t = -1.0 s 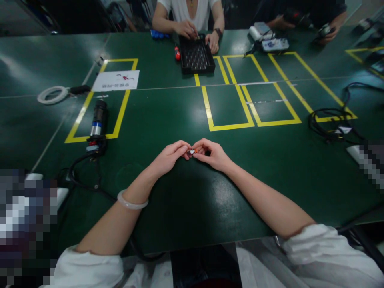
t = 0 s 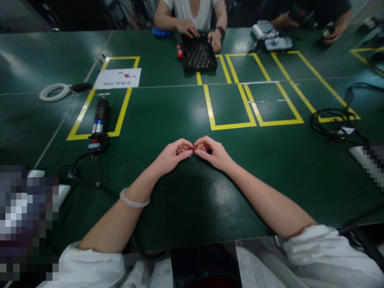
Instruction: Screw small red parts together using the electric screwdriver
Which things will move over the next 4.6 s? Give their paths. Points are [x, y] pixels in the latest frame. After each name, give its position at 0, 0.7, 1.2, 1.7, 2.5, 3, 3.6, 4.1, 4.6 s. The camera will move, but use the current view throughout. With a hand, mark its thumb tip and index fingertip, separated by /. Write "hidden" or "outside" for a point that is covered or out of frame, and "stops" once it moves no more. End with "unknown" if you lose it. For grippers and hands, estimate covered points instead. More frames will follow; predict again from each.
black and blue electric screwdriver: [99, 125] [99, 125] [99, 125] [99, 125] [99, 125] [99, 125] [98, 125] [148, 124] [192, 127]
left hand: [195, 153]/[193, 149] [195, 155]/[191, 150] [194, 156]/[192, 150] [195, 152]/[195, 147] [193, 151]/[191, 148] [188, 145]/[188, 139] [110, 143]/[99, 141] [156, 147]/[146, 133] [192, 153]/[188, 135]

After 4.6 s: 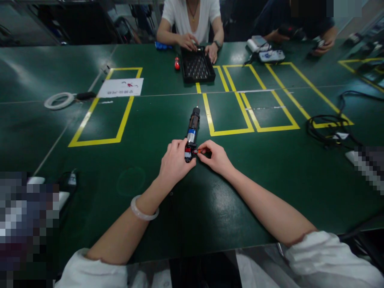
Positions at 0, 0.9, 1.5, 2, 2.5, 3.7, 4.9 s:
black and blue electric screwdriver: [192, 134] [194, 132] [136, 130] [107, 129] stops
small red part: [197, 151] [197, 150] [135, 148] [108, 146] [137, 136] [193, 156] [195, 156]
left hand: [192, 158]/[189, 141] [196, 153]/[188, 137] [142, 148]/[128, 137] [115, 148]/[99, 139] [140, 138]/[139, 133] [195, 161]/[193, 156] [195, 160]/[192, 155]

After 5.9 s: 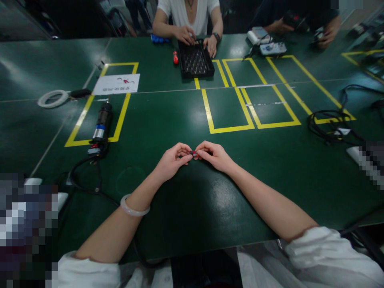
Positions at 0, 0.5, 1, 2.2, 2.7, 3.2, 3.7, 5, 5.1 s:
black and blue electric screwdriver: [101, 129] [101, 129] [101, 129] [101, 129] [101, 129] [121, 131] [189, 133] [189, 132] [183, 133]
small red part: [194, 154] [194, 154] [193, 153] [194, 153] [194, 154] [194, 153] [199, 149] [188, 151] [181, 151]
left hand: [194, 157]/[191, 152] [195, 157]/[192, 153] [193, 156]/[189, 152] [192, 157]/[191, 158] [111, 146]/[95, 137] [135, 152]/[121, 140] [191, 160]/[184, 140] [191, 152]/[183, 133] [184, 153]/[177, 133]
right hand: [197, 153]/[196, 154] [197, 153]/[196, 154] [195, 157]/[195, 152] [197, 158]/[195, 154] [196, 158]/[195, 154] [195, 157]/[194, 153] [200, 152]/[200, 150] [203, 151]/[198, 146] [203, 151]/[198, 146]

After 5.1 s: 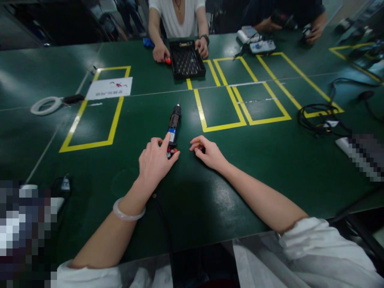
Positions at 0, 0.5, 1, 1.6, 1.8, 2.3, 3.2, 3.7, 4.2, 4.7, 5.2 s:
black and blue electric screwdriver: [173, 132] [108, 133] [95, 133] [92, 134] [92, 134] [92, 134] [92, 134] [92, 134] [92, 134] [94, 134] [111, 133]
small red part: [174, 150] [113, 150] [98, 151] [173, 149] [186, 151] stops
left hand: [177, 152]/[170, 133] [120, 148]/[103, 138] [108, 152]/[97, 148] [173, 147]/[174, 144] [189, 153]/[189, 147] [186, 150]/[187, 153] [187, 156]/[184, 151] [185, 156]/[184, 152] [178, 152]/[180, 146] [106, 151]/[90, 146] [131, 151]/[116, 142]
right hand: [196, 150]/[191, 145] [194, 150]/[190, 149] [194, 151]/[189, 150] [193, 151]/[189, 150] [187, 159]/[186, 153] [188, 157]/[188, 152] stops

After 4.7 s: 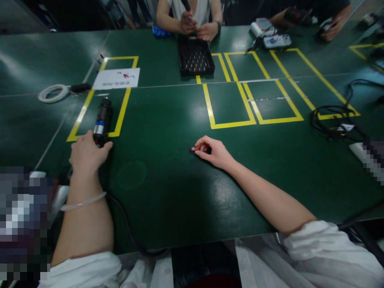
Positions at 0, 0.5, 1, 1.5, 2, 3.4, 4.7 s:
black and blue electric screwdriver: [101, 124] [120, 124] [174, 126] [190, 128] [191, 128] [111, 120] [110, 119]
small red part: [195, 148] [195, 148] [197, 143] [196, 145] [196, 145] [113, 136] [197, 148]
left hand: [112, 142]/[97, 136] [137, 143]/[123, 134] [183, 150]/[174, 130] [197, 154]/[190, 132] [199, 151]/[190, 131] [119, 136]/[106, 128] [193, 141]/[196, 142]

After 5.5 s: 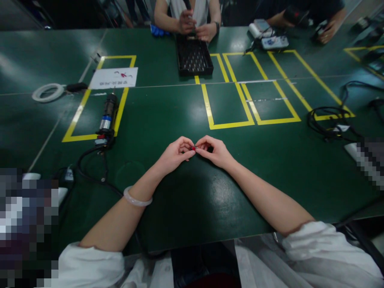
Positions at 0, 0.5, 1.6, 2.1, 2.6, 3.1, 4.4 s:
black and blue electric screwdriver: [107, 120] [107, 120] [107, 120] [107, 120] [107, 120] [121, 122] [194, 129]
left hand: [197, 153]/[194, 147] [196, 153]/[193, 147] [194, 149]/[192, 144] [195, 151]/[192, 146] [130, 136]/[117, 126] [140, 145]/[127, 133] [196, 157]/[189, 133]

